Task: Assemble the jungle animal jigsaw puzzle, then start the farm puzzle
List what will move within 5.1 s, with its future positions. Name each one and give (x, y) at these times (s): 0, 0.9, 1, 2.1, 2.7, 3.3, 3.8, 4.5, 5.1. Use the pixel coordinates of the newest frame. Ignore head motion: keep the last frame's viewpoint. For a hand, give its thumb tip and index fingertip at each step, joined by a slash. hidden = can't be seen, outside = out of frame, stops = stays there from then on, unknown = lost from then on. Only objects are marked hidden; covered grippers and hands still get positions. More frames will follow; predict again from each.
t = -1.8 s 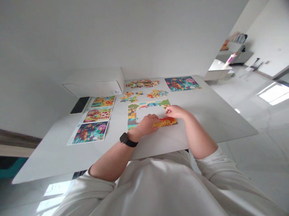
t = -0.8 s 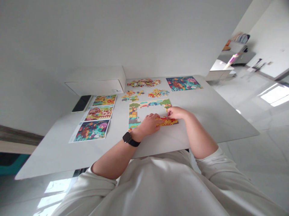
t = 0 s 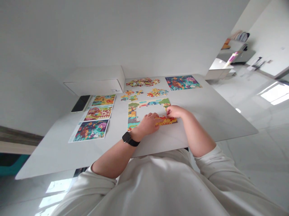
left hand: (157, 125)/(163, 121) (159, 125)/(159, 126) (159, 126)/(159, 126) (126, 80)/(125, 87) (124, 95)/(125, 93) (124, 103)/(123, 95) (118, 97)/(122, 94) (117, 95)/(119, 93) (134, 99)/(136, 97)
right hand: (167, 118)/(167, 117) (168, 121)/(167, 118) (168, 121)/(167, 118) (157, 90)/(157, 90) (159, 90)/(159, 90) (159, 94)/(158, 91) (159, 95)/(158, 92) (156, 95)/(155, 92) (162, 90)/(161, 87)

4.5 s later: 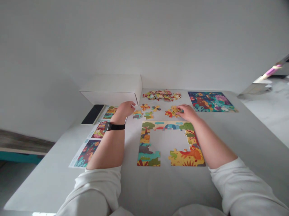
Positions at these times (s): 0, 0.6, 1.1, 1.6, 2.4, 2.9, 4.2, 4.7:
blue puzzle piece: hidden hidden (188, 110) (198, 109) (196, 112) (195, 113) (192, 109) hidden
left hand: (133, 109)/(135, 106) (150, 116)/(153, 113) (147, 115)/(151, 111) (146, 116)/(150, 111) (140, 110)/(143, 106) (143, 111)/(146, 106) (169, 123)/(169, 121) (155, 110)/(157, 108)
right hand: (176, 113)/(175, 108) (185, 108)/(184, 104) (187, 116)/(186, 109) (199, 113)/(197, 105) (200, 117)/(193, 110) (196, 118)/(191, 110) (190, 114)/(188, 107) (188, 111)/(187, 101)

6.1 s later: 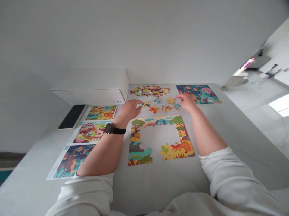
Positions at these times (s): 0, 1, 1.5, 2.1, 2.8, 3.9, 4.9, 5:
left hand: (141, 106)/(142, 103) (133, 104)/(137, 100) (125, 106)/(127, 103) (131, 109)/(131, 108) (119, 112)/(121, 108) (122, 110)/(122, 108) stops
right hand: (181, 101)/(175, 97) (177, 111)/(175, 104) (177, 111)/(177, 105) stops

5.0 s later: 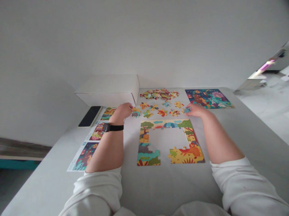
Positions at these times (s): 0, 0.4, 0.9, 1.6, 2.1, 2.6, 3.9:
left hand: (130, 111)/(132, 109) (130, 111)/(132, 110) (130, 107)/(132, 108) (132, 109)/(133, 109) (131, 85)/(123, 100) (138, 88)/(134, 100) (134, 115)/(138, 113)
right hand: (185, 115)/(186, 109) (185, 115)/(186, 109) (185, 115)/(186, 109) (185, 115)/(185, 109) (185, 114)/(186, 109) (187, 111)/(186, 108) (189, 119)/(192, 124)

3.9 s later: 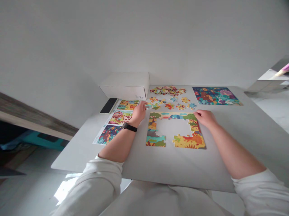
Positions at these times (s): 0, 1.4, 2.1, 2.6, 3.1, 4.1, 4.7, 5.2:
yellow and grey puzzle piece: (148, 106) (148, 106) (148, 106) (147, 105) (145, 103) (165, 123) (162, 125) (161, 127)
left hand: (144, 106)/(147, 105) (145, 110)/(148, 107) (141, 104)/(141, 98) (147, 108)/(146, 102) (145, 104)/(144, 101) (163, 124)/(162, 120) (159, 125)/(160, 122) (157, 128)/(158, 126)
right hand: (194, 113)/(196, 118) (193, 114)/(194, 117) (192, 114)/(193, 117) (193, 113)/(193, 117) (192, 113)/(193, 116) (167, 130)/(164, 121) (164, 132)/(162, 125) (163, 132)/(162, 126)

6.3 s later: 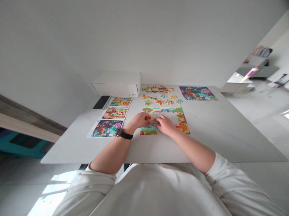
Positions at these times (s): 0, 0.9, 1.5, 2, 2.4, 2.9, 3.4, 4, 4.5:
left hand: (149, 122)/(150, 120) (150, 124)/(150, 120) (149, 123)/(149, 120) (149, 121)/(149, 120) (150, 120)/(149, 120) (150, 123)/(149, 121) (150, 126)/(149, 120) (148, 125)/(149, 120) (147, 103)/(146, 106)
right hand: (155, 124)/(154, 121) (156, 125)/(154, 122) (156, 125)/(154, 122) (156, 125)/(153, 123) (154, 129)/(152, 127) (155, 132)/(151, 127) (156, 134)/(154, 131) (155, 134)/(154, 130) (159, 123)/(154, 120)

